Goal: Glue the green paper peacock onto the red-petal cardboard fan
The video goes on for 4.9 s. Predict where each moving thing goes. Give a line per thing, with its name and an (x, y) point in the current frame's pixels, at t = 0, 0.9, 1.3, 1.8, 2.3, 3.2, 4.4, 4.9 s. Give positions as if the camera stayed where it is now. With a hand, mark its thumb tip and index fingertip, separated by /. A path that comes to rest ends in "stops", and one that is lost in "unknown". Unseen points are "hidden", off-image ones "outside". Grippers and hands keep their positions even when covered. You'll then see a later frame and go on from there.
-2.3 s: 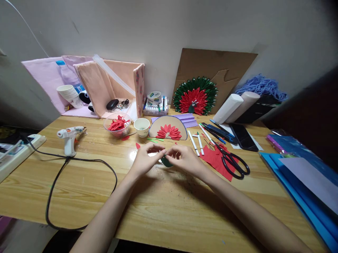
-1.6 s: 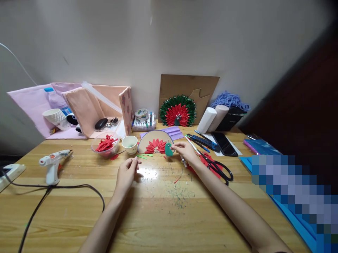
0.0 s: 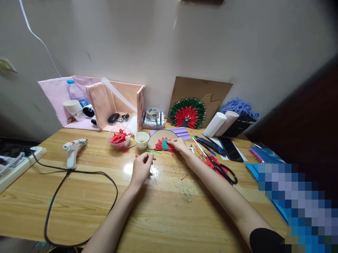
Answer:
green paper peacock: (165, 145) (158, 156) (159, 159) (158, 161) (161, 160) (161, 165) (162, 163) (162, 160)
left hand: (154, 153)/(155, 161) (160, 156)/(160, 161) (161, 157)/(160, 161) (157, 156)/(156, 156) (146, 149)/(148, 154) (149, 151)/(151, 155) (154, 152)/(156, 152) (164, 162)/(164, 162)
right hand: (168, 141)/(169, 141) (161, 152)/(160, 155) (161, 156)/(162, 158) (160, 158)/(161, 160) (162, 157)/(164, 160) (161, 163)/(163, 164) (163, 161)/(163, 162) (164, 155)/(164, 158)

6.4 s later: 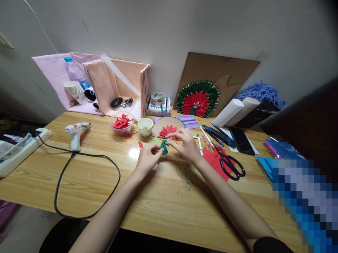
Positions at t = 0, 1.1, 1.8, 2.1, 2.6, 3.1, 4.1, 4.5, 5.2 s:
green paper peacock: (164, 147) hidden (152, 149) (138, 158) (96, 160) (53, 166) (59, 165) (73, 159) (68, 162)
white hot glue gun: (76, 132) (76, 132) (76, 132) (76, 132) (76, 132) (76, 132) (95, 145) (100, 143) (97, 148)
right hand: (167, 142)/(167, 138) (188, 124)/(188, 127) (165, 154)/(168, 159) (142, 159)/(144, 162) (103, 166)/(104, 171) (60, 172)/(63, 174) (93, 157)/(99, 160) (100, 155)/(108, 160) (100, 162)/(108, 164)

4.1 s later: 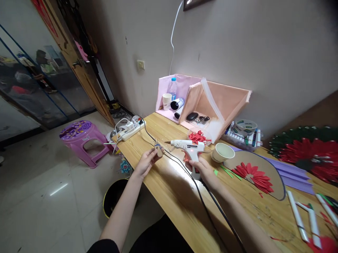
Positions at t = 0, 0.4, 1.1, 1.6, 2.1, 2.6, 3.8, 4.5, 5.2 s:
green paper peacock: (159, 150) (168, 151) (165, 151) (164, 151) (156, 149) (153, 148) (169, 142) (265, 174) (261, 174)
red-petal cardboard fan: (254, 174) (254, 174) (254, 174) (254, 174) (254, 174) (254, 174) (254, 174) (254, 163) (257, 165)
white hot glue gun: (190, 150) (193, 150) (193, 154) (191, 155) (190, 145) (179, 148) (160, 131) stops
left hand: (157, 150)/(161, 147) (167, 149)/(171, 148) (164, 150)/(168, 149) (164, 150)/(166, 148) (156, 149)/(158, 146) (152, 148)/(155, 146) (172, 145)/(168, 140) (269, 176)/(259, 171) (267, 175)/(257, 171)
right hand: (189, 160)/(188, 163) (192, 161)/(194, 167) (192, 166)/(196, 171) (192, 168)/(193, 171) (186, 157)/(187, 161) (179, 156)/(177, 163) unknown

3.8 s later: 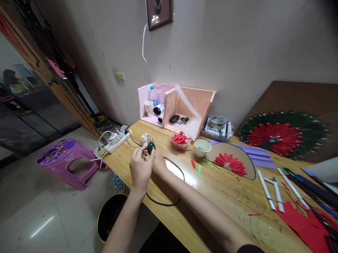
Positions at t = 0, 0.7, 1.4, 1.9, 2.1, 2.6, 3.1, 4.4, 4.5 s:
green paper peacock: (151, 148) (237, 160) (235, 161) (241, 163) (244, 165) (243, 164) (244, 163) (235, 162) (234, 162)
red-petal cardboard fan: (230, 160) (233, 153) stops
left hand: (153, 150)/(150, 146) (240, 162)/(232, 159) (239, 161)/(232, 159) (246, 165)/(239, 161) (248, 167)/(241, 163) (247, 166)/(240, 163) (249, 166)/(241, 163) (228, 168)/(227, 161) (227, 168)/(226, 161)

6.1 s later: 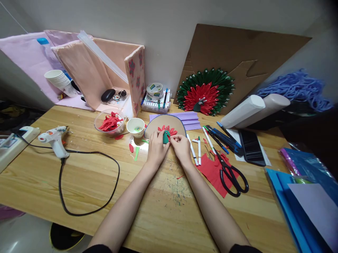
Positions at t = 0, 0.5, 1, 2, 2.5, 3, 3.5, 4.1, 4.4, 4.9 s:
left hand: (168, 142)/(166, 131) (169, 142)/(166, 131) (169, 142)/(166, 132) (168, 142)/(166, 132) (167, 142)/(166, 133) (168, 142)/(166, 133) (168, 141)/(166, 133) (155, 136)/(160, 132) stops
right hand: (171, 138)/(170, 139) (179, 134)/(176, 134) (178, 135)/(176, 134) (170, 139)/(166, 135) (169, 140)/(166, 135) (171, 139)/(168, 134) (171, 139)/(168, 135) (168, 141)/(163, 137) (168, 140)/(163, 136) (182, 131)/(184, 129)

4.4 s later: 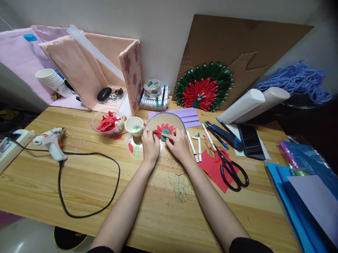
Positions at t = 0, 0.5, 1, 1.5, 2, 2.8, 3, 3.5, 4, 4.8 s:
green paper peacock: (165, 135) (164, 135) (176, 116) (180, 118) (163, 121) (167, 118) (168, 119) (170, 117) (156, 112) (170, 116)
red-petal cardboard fan: (165, 126) (164, 126) (179, 104) (183, 96) (163, 97) (168, 94) (169, 95) (173, 94) (157, 87) (169, 94)
left hand: (154, 135)/(158, 131) (153, 135)/(157, 132) (163, 138)/(164, 136) (181, 108)/(179, 110) (156, 111)/(156, 112) (164, 110)/(164, 118) (159, 109)/(158, 116) (169, 111)/(169, 117) (153, 105)/(155, 113) (167, 112)/(170, 118)
right hand: (167, 138)/(162, 134) (181, 129)/(184, 126) (204, 110)/(202, 110) (222, 104)/(217, 104) (203, 106)/(199, 107) (209, 104)/(206, 106) (211, 104)/(207, 105) (211, 103)/(209, 103) (190, 111)/(192, 103) (183, 115)/(189, 96)

